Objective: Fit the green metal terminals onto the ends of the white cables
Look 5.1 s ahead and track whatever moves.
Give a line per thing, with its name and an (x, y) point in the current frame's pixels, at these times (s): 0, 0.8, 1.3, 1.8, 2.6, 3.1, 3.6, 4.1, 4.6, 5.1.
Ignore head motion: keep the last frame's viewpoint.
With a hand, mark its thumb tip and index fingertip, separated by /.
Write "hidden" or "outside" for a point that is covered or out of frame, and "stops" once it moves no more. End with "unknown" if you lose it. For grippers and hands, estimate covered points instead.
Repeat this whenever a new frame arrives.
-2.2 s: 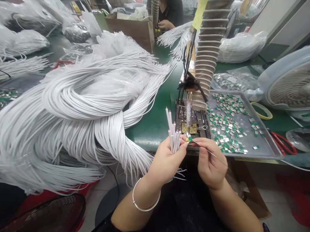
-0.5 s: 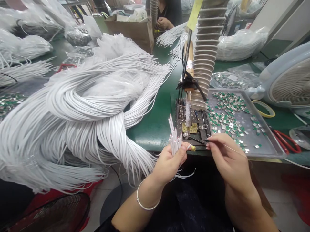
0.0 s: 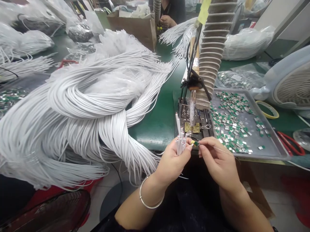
bunch of white cables: (181, 140) (179, 138) (179, 134) (179, 131) (178, 131) (178, 133) (180, 138) (183, 139) (181, 136) (181, 133)
thin solder wire: (218, 149) (220, 155) (216, 159) (216, 157) (215, 156) (216, 157) (215, 154) (215, 160) (214, 152) (214, 151)
green metal terminal: (196, 144) (192, 141) (193, 138) (195, 135) (195, 134) (194, 136) (195, 144) (195, 142) (192, 136) (192, 133)
left hand: (192, 145)/(192, 145) (191, 144)/(190, 143) (191, 140)/(190, 139) (190, 138)/(191, 136) (189, 137)/(190, 135) (189, 140)/(189, 138) (191, 143)/(191, 147) (192, 149)/(192, 152) (189, 142)/(188, 145) (187, 139)/(186, 142)
right hand: (201, 147)/(198, 148) (212, 151)/(206, 138) (204, 151)/(198, 146) (203, 147)/(197, 142) (201, 145)/(195, 140) (203, 148)/(197, 142) (199, 147)/(195, 147) (202, 148)/(197, 139) (204, 147)/(198, 142) (201, 144)/(195, 140)

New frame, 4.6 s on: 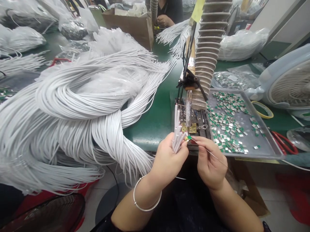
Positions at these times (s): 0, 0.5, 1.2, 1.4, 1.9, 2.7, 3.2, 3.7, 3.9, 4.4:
bunch of white cables: (178, 137) (178, 134) (177, 134) (176, 135) (168, 139) (165, 142) (167, 143) (171, 143) stops
thin solder wire: (211, 153) (210, 152) (210, 152) (210, 153) (209, 155) (227, 167) (235, 141) (242, 146) (229, 153) (212, 150)
green metal terminal: (189, 137) (188, 134) (187, 133) (187, 134) (190, 144) hidden hidden hidden hidden hidden
green metal terminal: hidden hidden hidden hidden hidden hidden hidden (216, 138) (207, 141) (190, 141)
left hand: (185, 143)/(185, 146) (184, 140)/(182, 143) (183, 141)/(183, 142) (183, 142)/(183, 142) (185, 146)/(187, 149) (177, 146)/(180, 148) (182, 149)/(181, 146) (185, 147)/(182, 147) (185, 145)/(184, 148) (185, 144)/(185, 149)
right hand: (200, 148)/(195, 143) (197, 145)/(192, 141) (196, 145)/(191, 141) (196, 146)/(191, 142) (198, 150)/(192, 146) (209, 156)/(203, 150) (217, 136)/(212, 131) (219, 138)/(216, 137) (209, 146)/(206, 146) (195, 147)/(193, 144)

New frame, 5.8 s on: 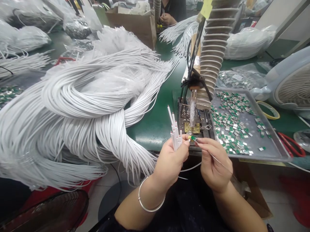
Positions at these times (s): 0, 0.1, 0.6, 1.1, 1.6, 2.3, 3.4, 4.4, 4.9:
bunch of white cables: (176, 135) (176, 135) (176, 133) (176, 132) (176, 134) (177, 141) (178, 133) (177, 133) (177, 144)
thin solder wire: (217, 160) (218, 161) (217, 158) (217, 158) (217, 160) (215, 162) (214, 152) (214, 152) (216, 163)
green metal terminal: (193, 138) (193, 138) (195, 136) (195, 136) (194, 137) (193, 147) (191, 134) (191, 133) (196, 149)
left hand: (190, 141)/(190, 140) (190, 141)/(189, 140) (190, 139)/(189, 137) (192, 138)/(190, 137) (192, 139)/(190, 137) (189, 148)/(189, 152) (190, 141)/(189, 143) (188, 140)/(188, 142) (192, 149)/(193, 165)

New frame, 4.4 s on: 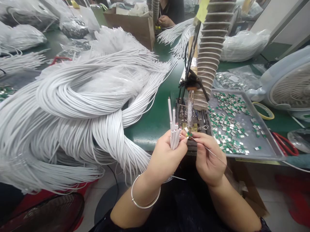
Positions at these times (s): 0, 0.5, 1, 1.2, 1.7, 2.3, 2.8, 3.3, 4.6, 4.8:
bunch of white cables: (174, 133) (175, 145) (170, 149) (171, 149) (170, 144) (172, 139) (173, 136) (172, 141) (175, 139) (175, 139)
thin solder wire: (211, 151) (213, 162) (264, 160) (269, 153) (247, 144) (249, 145) (244, 143) (255, 148) (216, 157) (216, 159)
green metal terminal: (188, 133) (193, 149) hidden hidden hidden hidden hidden hidden hidden hidden
green metal terminal: hidden hidden hidden hidden hidden hidden hidden (230, 134) (192, 144) (191, 143)
left hand: (186, 140)/(185, 142) (189, 149)/(190, 165) (182, 172)/(179, 163) (179, 163)/(182, 159) (178, 157)/(180, 156) (181, 149)/(182, 143) (182, 146)/(183, 145) (185, 145)/(184, 145) (191, 146)/(189, 143) (189, 145)/(187, 142)
right hand: (198, 145)/(192, 141) (200, 154)/(193, 151) (245, 149)/(237, 143) (250, 145)/(244, 145) (231, 137)/(225, 137) (228, 137)/(225, 137) (226, 137)/(222, 133) (234, 136)/(230, 135) (195, 149)/(194, 145) (197, 150)/(194, 145)

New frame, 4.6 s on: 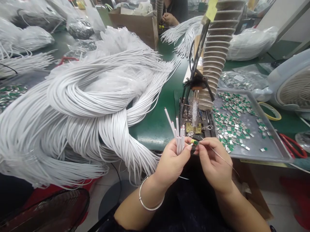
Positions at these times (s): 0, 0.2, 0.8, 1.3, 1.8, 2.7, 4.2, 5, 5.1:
bunch of white cables: (179, 139) (179, 139) (180, 133) (180, 132) (181, 132) (181, 140) (186, 130) (187, 127) (187, 127)
thin solder wire: (221, 157) (221, 159) (218, 158) (217, 159) (217, 160) (218, 162) (219, 157) (218, 155) (218, 155)
green metal terminal: (196, 143) (195, 142) (196, 137) (197, 136) (197, 135) (197, 145) (194, 136) (194, 133) (194, 133)
left hand: (195, 145)/(193, 142) (193, 145)/(192, 142) (194, 139)/(192, 137) (191, 137)/(192, 135) (192, 137)/(192, 134) (193, 145)/(192, 146) (190, 141)/(190, 142) (190, 139)/(190, 141) (190, 139)/(190, 140)
right hand: (199, 148)/(198, 145) (202, 149)/(198, 144) (206, 151)/(203, 145) (203, 147)/(197, 141) (203, 147)/(197, 142) (203, 149)/(197, 143) (203, 147)/(199, 144) (201, 144)/(197, 141) (201, 144)/(198, 141)

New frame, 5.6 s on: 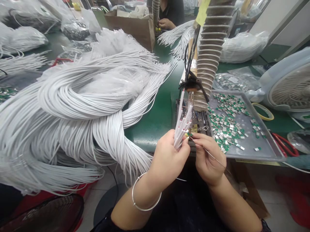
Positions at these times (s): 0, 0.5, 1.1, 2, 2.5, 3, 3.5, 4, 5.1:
bunch of white cables: (182, 129) (182, 141) (179, 140) (181, 132) (180, 134) (177, 145) (171, 142) (166, 139) (172, 135)
thin solder wire: (213, 157) (212, 163) (213, 164) (212, 156) (213, 157) (215, 168) (250, 157) (238, 144) (215, 151)
green metal terminal: (189, 135) (190, 143) (189, 141) (190, 135) (189, 136) (192, 150) hidden hidden hidden
left hand: (186, 140)/(186, 141) (188, 148)/(188, 150) (186, 146)/(186, 148) (186, 140)/(185, 142) (186, 141)/(186, 143) (187, 151)/(188, 161) (184, 151)/(182, 156) (177, 151)/(179, 146) (185, 143)/(184, 145)
right hand: (197, 146)/(192, 143) (198, 152)/(192, 149) (199, 153)/(193, 151) (197, 144)/(192, 141) (198, 146)/(191, 143) (201, 156)/(194, 153) (232, 146)/(225, 140) (222, 137)/(219, 134) (200, 145)/(197, 146)

